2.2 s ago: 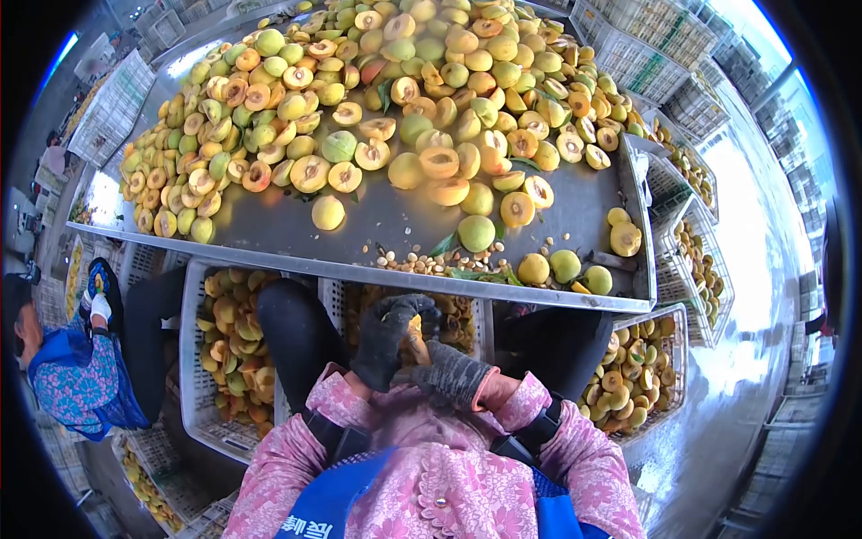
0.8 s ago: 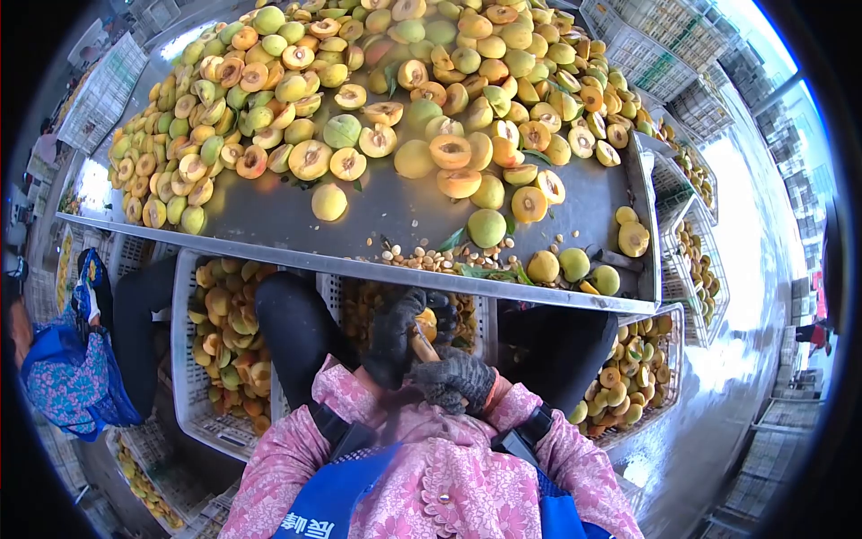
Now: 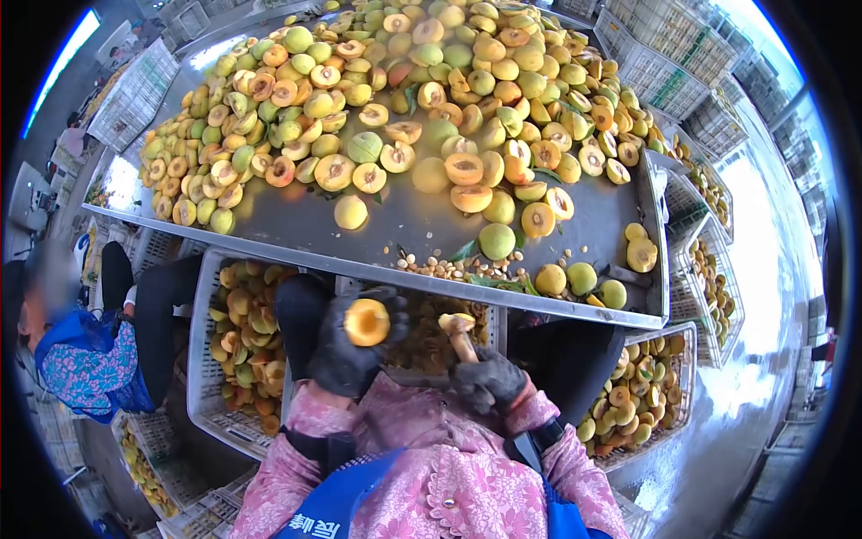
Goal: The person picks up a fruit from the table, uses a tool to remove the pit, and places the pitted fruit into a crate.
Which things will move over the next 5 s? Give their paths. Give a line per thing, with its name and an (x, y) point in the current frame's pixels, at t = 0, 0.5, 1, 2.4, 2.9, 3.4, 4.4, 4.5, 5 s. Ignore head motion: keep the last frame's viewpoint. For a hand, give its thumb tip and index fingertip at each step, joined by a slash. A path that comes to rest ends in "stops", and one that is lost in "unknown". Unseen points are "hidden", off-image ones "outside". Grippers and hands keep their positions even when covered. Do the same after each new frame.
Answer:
wooden-handled pitting tool: (462, 344) hidden hidden (438, 338) (429, 342) (424, 344) (416, 350) (416, 348) (419, 356)
yellow peach half: (350, 212) (350, 212) (353, 215) (414, 324) (414, 328) (414, 332) (416, 327) (417, 329) (421, 335)
left hand: (399, 317)/(400, 294) (268, 254)/(262, 241) (352, 203)/(365, 197) (416, 313)/(426, 295) (427, 317)/(436, 305) (430, 330)/(429, 307) (419, 326)/(424, 312) (418, 324)/(424, 314) (420, 316)/(438, 323)
right hand: (453, 380)/(445, 367) (456, 370)/(457, 359) (464, 372)/(472, 355) (432, 368)/(438, 349) (415, 376)/(424, 346) (412, 375)/(425, 351) (401, 376)/(399, 366) (406, 375)/(397, 367) (419, 392)/(408, 385)

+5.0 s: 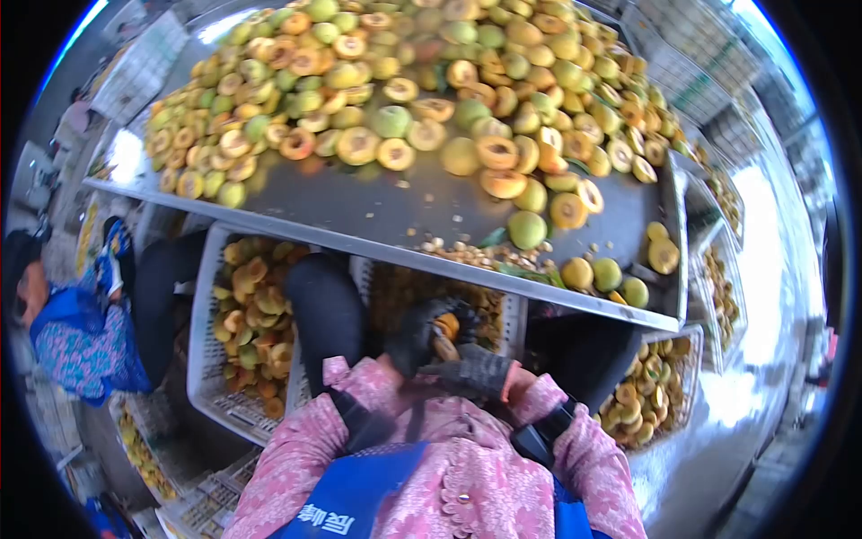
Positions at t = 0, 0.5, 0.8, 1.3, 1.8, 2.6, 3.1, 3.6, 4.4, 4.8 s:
wooden-handled pitting tool: (443, 346) hidden hidden hidden hidden (486, 352) (495, 343) (500, 309) (470, 326) (468, 323)
yellow peach half: (446, 325) (395, 315) (219, 342) hidden hidden hidden hidden hidden hidden hidden
large yellow peach half: (357, 146) (357, 146) (357, 146) (357, 146) (357, 146) (363, 146) (384, 196) (453, 301) (435, 313) (444, 311)
left hand: (447, 304)/(465, 313) (403, 298)/(409, 281) (215, 327)/(217, 323) (293, 273)/(287, 270) (277, 387)/(270, 383) (362, 133)/(358, 115) (385, 191)/(389, 167) (456, 310)/(458, 275) (433, 298)/(441, 261) (444, 306)/(453, 278)
right hand: (442, 384)/(430, 376) (481, 360)/(478, 354) (486, 371)/(489, 367) (489, 376)/(494, 372) (482, 358)/(487, 351) (478, 369)/(484, 349) (488, 367)/(490, 349) (478, 348)/(475, 321) (459, 360)/(468, 343) (458, 357)/(460, 307)

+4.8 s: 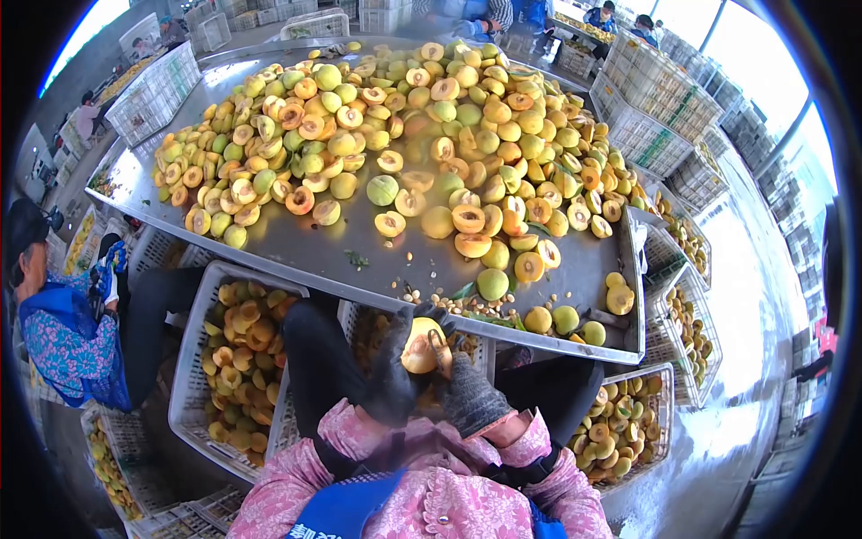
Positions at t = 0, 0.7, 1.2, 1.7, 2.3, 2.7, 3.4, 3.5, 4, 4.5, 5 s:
wooden-handled pitting tool: (442, 354) (427, 366) (412, 376) (414, 376) (449, 367) (454, 381) (476, 358) (471, 347) (483, 324) (484, 324) (457, 358)
large yellow peach half: (422, 345) (415, 356) (412, 351) (415, 357) (404, 350) hidden hidden hidden hidden hidden hidden
yellow peach half: (389, 224) (389, 224) (389, 224) (389, 224) (389, 224) (389, 224) (410, 264) (417, 281) (453, 337) (438, 340) (435, 343)
left hand: (422, 337)/(429, 317) (420, 352)/(424, 334) (411, 343)/(414, 327) (413, 352)/(414, 335) (413, 339)/(409, 326) (263, 284)/(256, 276) (419, 257)/(425, 241) (425, 274)/(437, 262) (462, 343)/(466, 313) (457, 349)/(461, 317) (453, 346)/(457, 313)
right hand: (433, 383)/(434, 341) (412, 397)/(414, 363) (397, 400)/(406, 377) (401, 404)/(401, 387) (439, 387)/(439, 387) (453, 405)/(448, 402) (468, 382)/(465, 375) (464, 370)/(459, 361) (463, 342)/(466, 327) (465, 349)/(471, 332) (453, 384)/(454, 370)

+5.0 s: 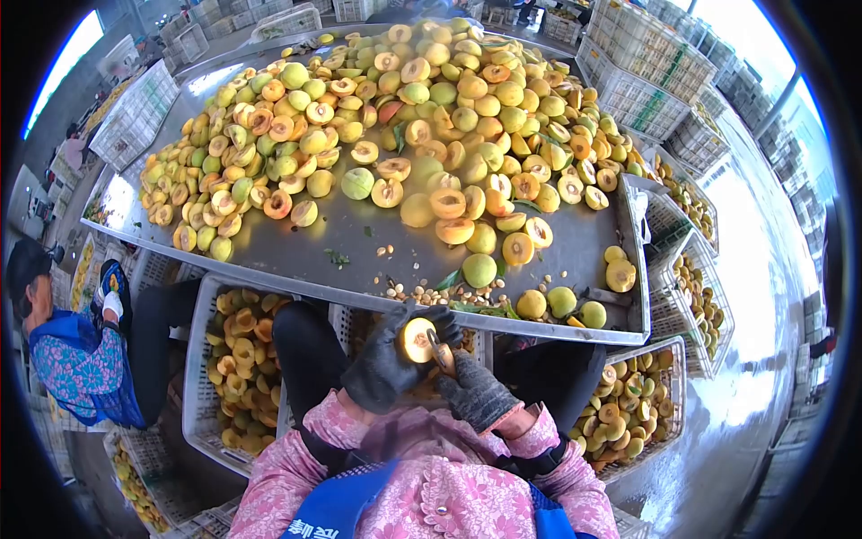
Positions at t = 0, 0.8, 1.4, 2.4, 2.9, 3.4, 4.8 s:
wooden-handled pitting tool: (442, 354) (432, 353) (426, 364) (435, 371) (453, 372) (467, 368) (500, 283)
green peach: (357, 183) (357, 183) (357, 183) (357, 183) (357, 183) (362, 176) (474, 299)
left hand: (432, 344)/(436, 308) (412, 321)/(429, 306) (424, 333)/(442, 327) (426, 336)/(436, 333) (261, 282)/(249, 271) (375, 177)/(361, 165) (459, 296)/(462, 289)
right hand: (438, 381)/(439, 367) (426, 382)/(431, 361) (418, 388)/(422, 373) (441, 393)/(428, 392) (446, 385)/(453, 381) (462, 385)/(463, 371) (471, 315)/(473, 277)

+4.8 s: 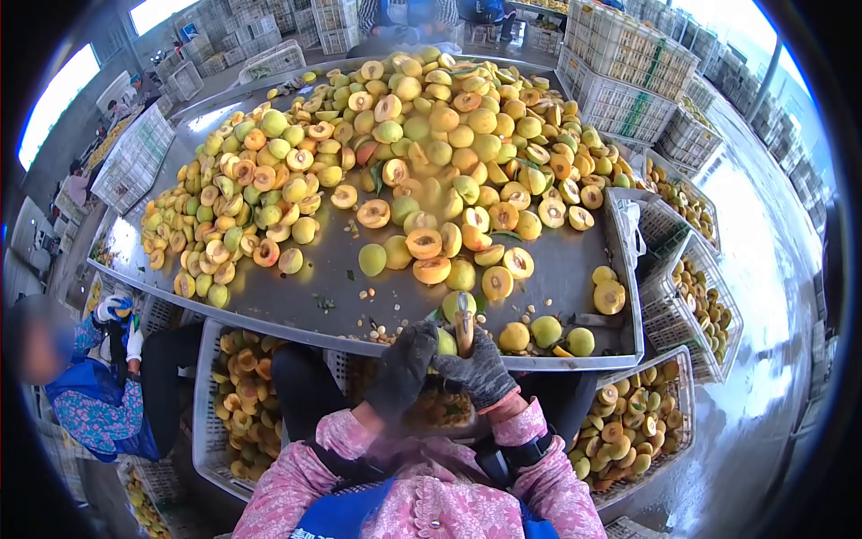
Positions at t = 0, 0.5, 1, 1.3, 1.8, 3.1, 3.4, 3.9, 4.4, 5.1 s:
wooden-handled pitting tool: (463, 327) (457, 317) (481, 300) (540, 297) (424, 371) (399, 367) (399, 364) (392, 377) (386, 386) (434, 405)
green peach: (442, 342) (434, 331) (416, 319) (399, 328) (402, 353) (391, 351) (389, 350) (386, 357) (379, 367) (319, 374)
green peach half: hidden hidden (452, 310) (512, 314) (503, 314) stops
left hand: (426, 341)/(432, 332) (414, 326)/(424, 322) (438, 343)/(425, 299) (390, 323)/(417, 307) (399, 342)/(415, 329) (387, 340)/(399, 326) (379, 336)/(396, 322) (392, 360)/(390, 337) (371, 340)/(397, 347) (341, 374)/(327, 347)
right hand: (433, 361)/(438, 322) (423, 352)/(437, 316) (443, 327)/(460, 291) (512, 316)/(531, 299) (425, 400)/(422, 369) (393, 399)/(399, 348) (390, 396)/(394, 351) (381, 405)/(382, 379) (388, 425)/(376, 414) (432, 415)/(433, 405)

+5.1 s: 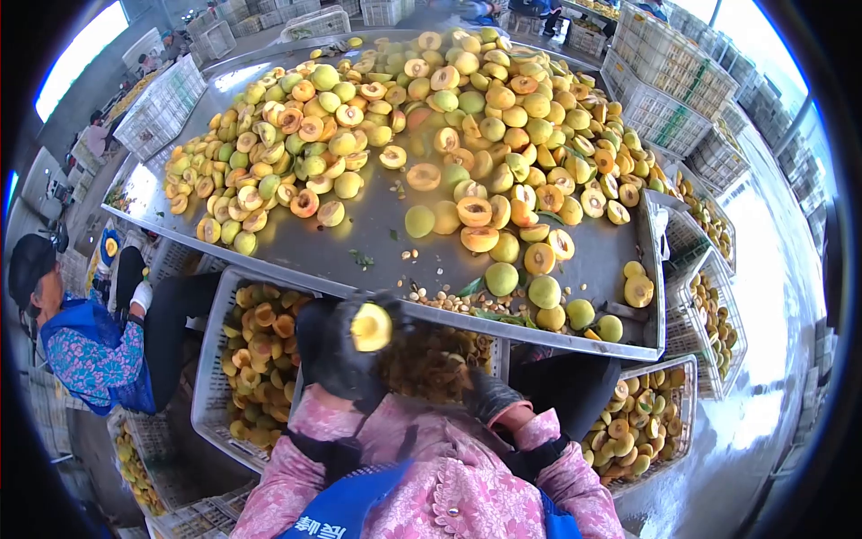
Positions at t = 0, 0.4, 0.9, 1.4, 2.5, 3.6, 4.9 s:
wooden-handled pitting tool: (463, 376) (469, 378) (476, 381) (472, 337) (449, 343) (437, 368) (477, 371)
yellow-green peach half: (419, 221) (419, 221) (422, 219) (436, 301) (441, 335) (432, 349) (427, 359)
left hand: (392, 329)/(380, 298) (289, 296)/(290, 286) (423, 210)/(431, 202) (439, 291)/(455, 275) (433, 308)/(457, 306) (451, 366)/(451, 337) (433, 346)/(444, 336)
right hand: (460, 387)/(462, 377) (459, 403)/(462, 389) (471, 395)/(473, 383) (464, 369)/(463, 335) (442, 364)/(439, 337) (432, 407)/(423, 390) (476, 393)/(466, 383)

